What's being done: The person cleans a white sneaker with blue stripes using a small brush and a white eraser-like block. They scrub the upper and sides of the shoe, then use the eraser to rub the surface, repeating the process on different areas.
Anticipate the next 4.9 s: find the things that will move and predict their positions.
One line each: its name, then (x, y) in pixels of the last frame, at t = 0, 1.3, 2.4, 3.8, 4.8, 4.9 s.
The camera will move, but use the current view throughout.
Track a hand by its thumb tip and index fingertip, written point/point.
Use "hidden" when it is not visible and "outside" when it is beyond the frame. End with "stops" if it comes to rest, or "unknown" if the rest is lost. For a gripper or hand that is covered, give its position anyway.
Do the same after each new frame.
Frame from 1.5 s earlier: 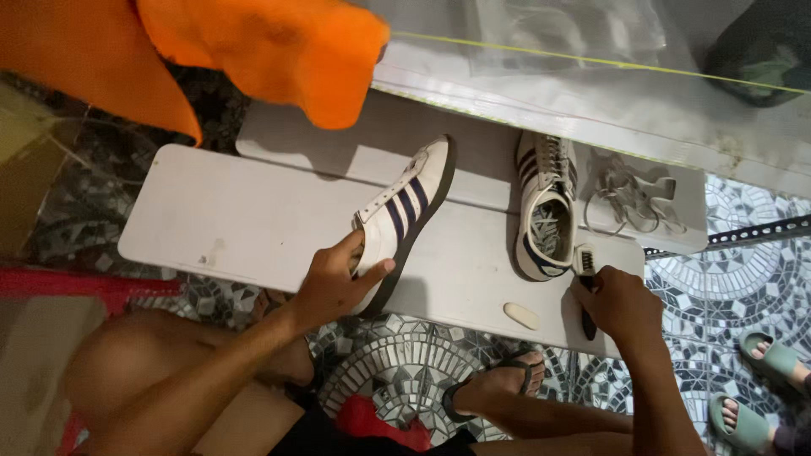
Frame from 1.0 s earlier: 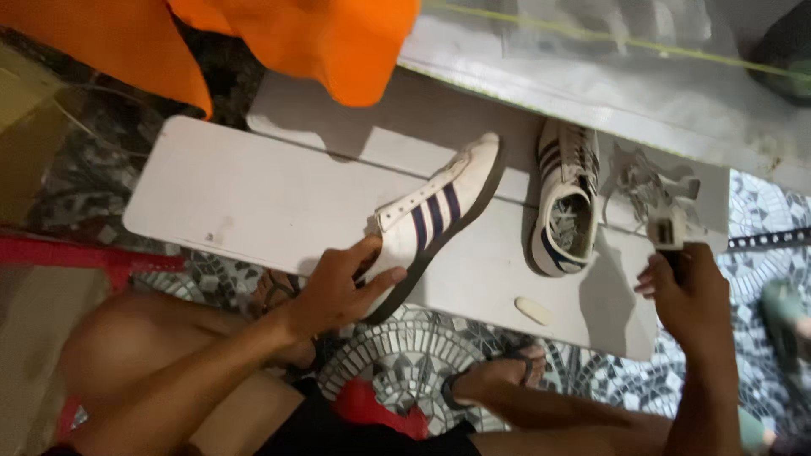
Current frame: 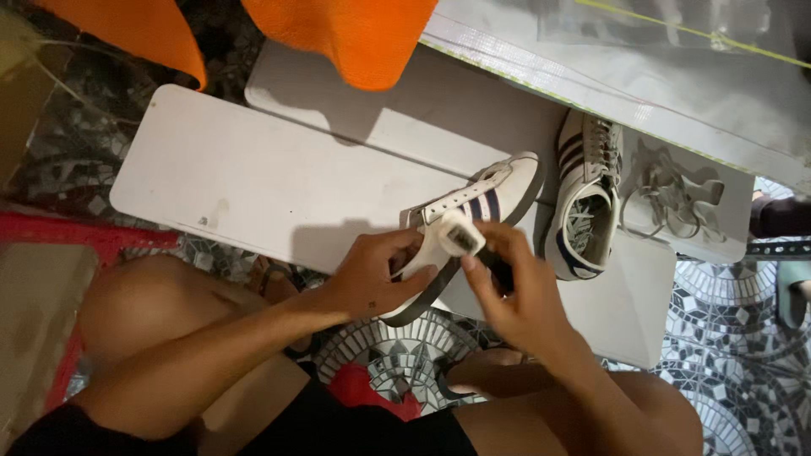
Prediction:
unlaced white sneaker with blue stripes: (461, 222) (455, 208) (447, 212) (467, 217) (460, 211) (460, 211)
small brush with white head and black handle: (479, 252) (465, 236) (476, 207) (460, 241) (452, 251) (478, 232)
left hand: (434, 267)/(430, 258) (430, 278)/(442, 218) (421, 261)/(438, 205) (429, 285)/(446, 223) (426, 272)/(444, 202) (430, 277)/(446, 199)
right hand: (467, 261)/(475, 228) (453, 245)/(460, 224) (464, 218)/(473, 192) (445, 253)/(453, 235) (437, 260)/(444, 232) (453, 239)/(470, 219)

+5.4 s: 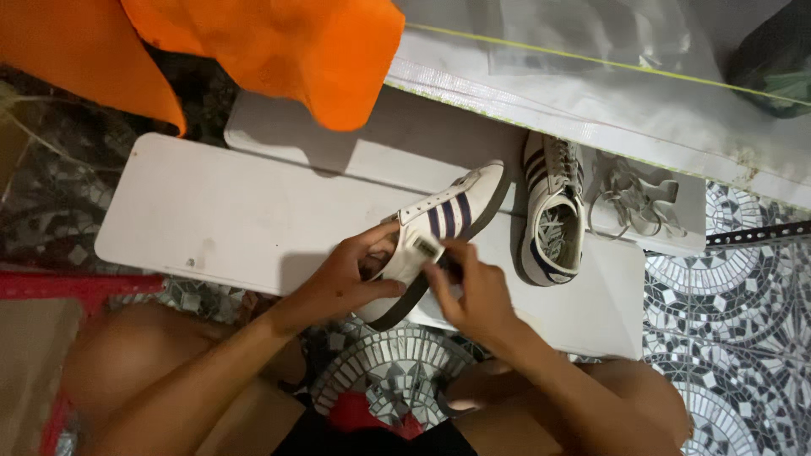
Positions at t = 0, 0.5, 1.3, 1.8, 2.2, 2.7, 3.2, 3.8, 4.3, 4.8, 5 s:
unlaced white sneaker with blue stripes: (431, 234) (428, 233) (423, 232) (422, 233) (423, 234) (421, 238) (419, 237) (422, 236) (416, 243) (426, 241) (424, 241)
small brush with white head and black handle: (444, 262) (453, 257) (431, 277) (451, 255) (434, 277) (457, 252) (442, 272) (425, 284) (454, 243) (427, 275) (446, 256)
left hand: (406, 291)/(409, 219) (407, 290)/(405, 218) (390, 286)/(403, 218) (386, 288)/(405, 212) (386, 285)/(407, 209) (386, 291)/(410, 214) (376, 271)/(403, 209) (384, 257)/(410, 223) (375, 288)/(407, 215) (381, 289)/(408, 224) (386, 292)/(415, 223)
right hand: (426, 273)/(437, 245) (432, 263)/(446, 242) (421, 285)/(426, 259) (433, 262)/(444, 237) (423, 289)/(423, 261) (439, 261)/(446, 238) (419, 281)/(426, 265) (414, 297)/(418, 273) (440, 251)/(451, 228) (413, 287)/(421, 265) (421, 267)/(434, 247)

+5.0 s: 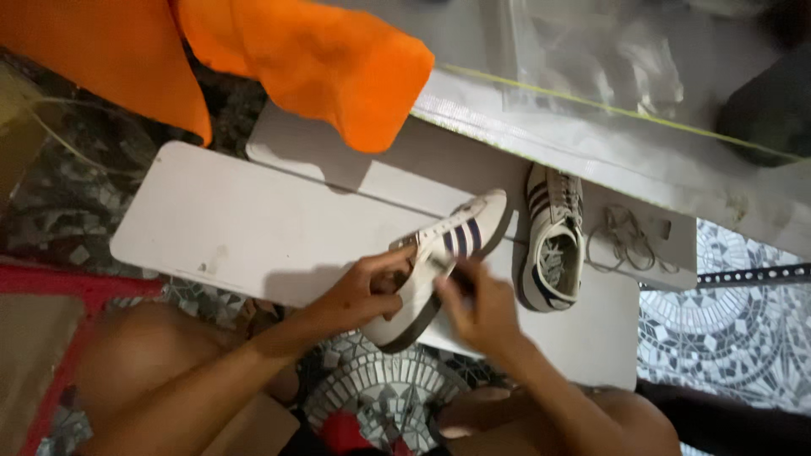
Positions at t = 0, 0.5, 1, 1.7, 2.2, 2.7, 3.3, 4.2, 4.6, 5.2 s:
small brush with white head and black handle: (456, 275) (469, 261) (443, 284) (490, 300) (612, 316) (597, 312) (587, 313) stops
white oval eraser block: (525, 344) (525, 344) (525, 344) (525, 344) (525, 344) (525, 344) (517, 341) (490, 269) (487, 275) (474, 274)
left hand: (396, 306)/(427, 242) (393, 308)/(426, 241) (392, 314)/(428, 245) (398, 308)/(424, 245) (420, 317)/(427, 245) (421, 312)/(418, 248) (413, 308)/(414, 235) (421, 298)/(424, 241) (418, 298)/(429, 253) (419, 306)/(431, 252)
right hand: (431, 284)/(444, 266) (454, 269)/(466, 254) (432, 299)/(439, 277) (473, 303)/(483, 306) (612, 315)/(619, 311) (593, 310)/(610, 303) (519, 366)/(520, 338) (489, 277)/(491, 252) (494, 266)/(474, 260) (473, 268)/(469, 265)

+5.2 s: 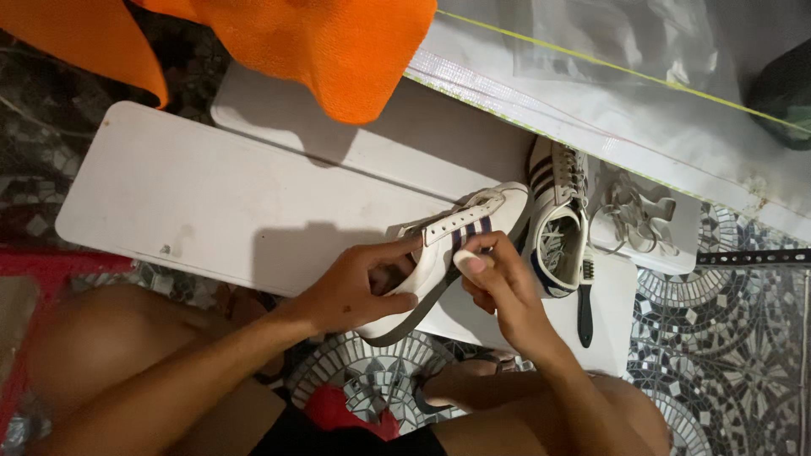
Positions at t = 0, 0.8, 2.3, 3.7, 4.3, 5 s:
white oval eraser block: (470, 262) (485, 270) (453, 263) (450, 267) (457, 259) (450, 264)
left hand: (409, 299)/(424, 238) (411, 288)/(419, 224) (419, 299)/(428, 256) stops
right hand: (471, 259)/(466, 254) (449, 289)/(469, 268) (442, 273)/(458, 253) (437, 276)/(449, 253) (439, 270)/(452, 248) (441, 278)/(452, 254)

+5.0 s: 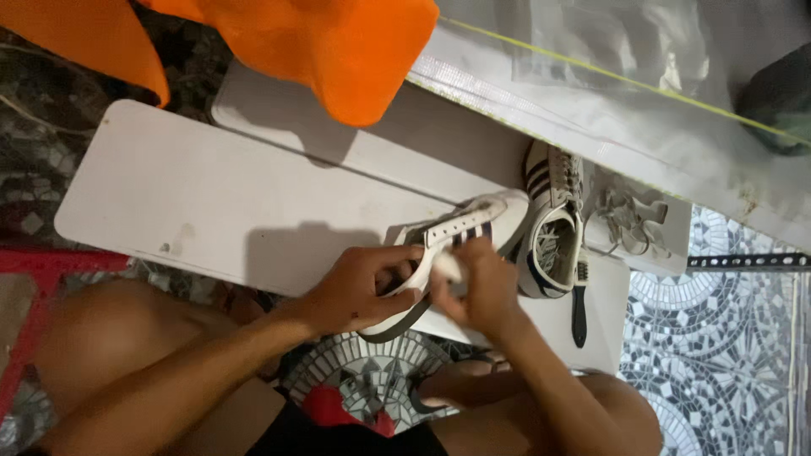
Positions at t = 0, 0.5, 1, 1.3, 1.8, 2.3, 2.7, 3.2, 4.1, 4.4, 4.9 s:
white oval eraser block: (447, 266) (435, 283) (457, 257) (453, 261) (452, 270) (452, 269) (461, 260) (450, 272) (442, 275) (441, 271) (439, 284)
right hand: (438, 279)/(450, 256) (426, 292)/(436, 271) (445, 259)/(459, 241) (440, 262)/(456, 243) (437, 272)/(449, 257) (438, 270)/(450, 254) (450, 259)/(461, 248) (435, 273)/(445, 258) (428, 283)/(441, 265) (428, 281)/(444, 257) (420, 290)/(434, 271)

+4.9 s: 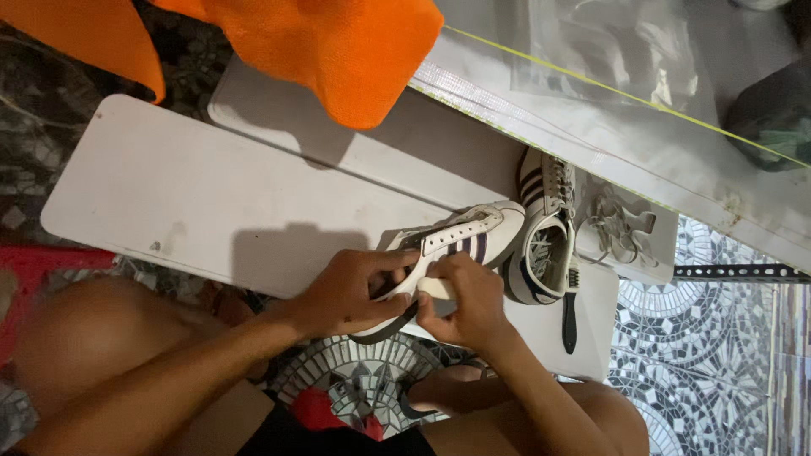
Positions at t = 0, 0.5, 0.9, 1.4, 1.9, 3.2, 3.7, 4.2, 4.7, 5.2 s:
white oval eraser block: (436, 288) (452, 265) (453, 259) (452, 243) (440, 254) (441, 282) (440, 279) (451, 269) (443, 281) (452, 263)
left hand: (401, 299)/(417, 259) (410, 298)/(421, 254) (404, 310)/(421, 250) (395, 331)/(406, 303) (388, 292)/(397, 268) (407, 238)/(393, 288) (403, 233)/(389, 293) (400, 234)/(396, 288) (414, 246)/(392, 300) (422, 287)/(419, 274)
right hand: (417, 293)/(431, 275) (440, 265)/(453, 250) (439, 262)/(455, 246) (445, 239)/(461, 231) (434, 257)/(449, 241) (432, 287)/(438, 269) (427, 293)/(440, 267) (442, 275)/(453, 254) (431, 297)/(434, 275) (442, 268)/(456, 249)

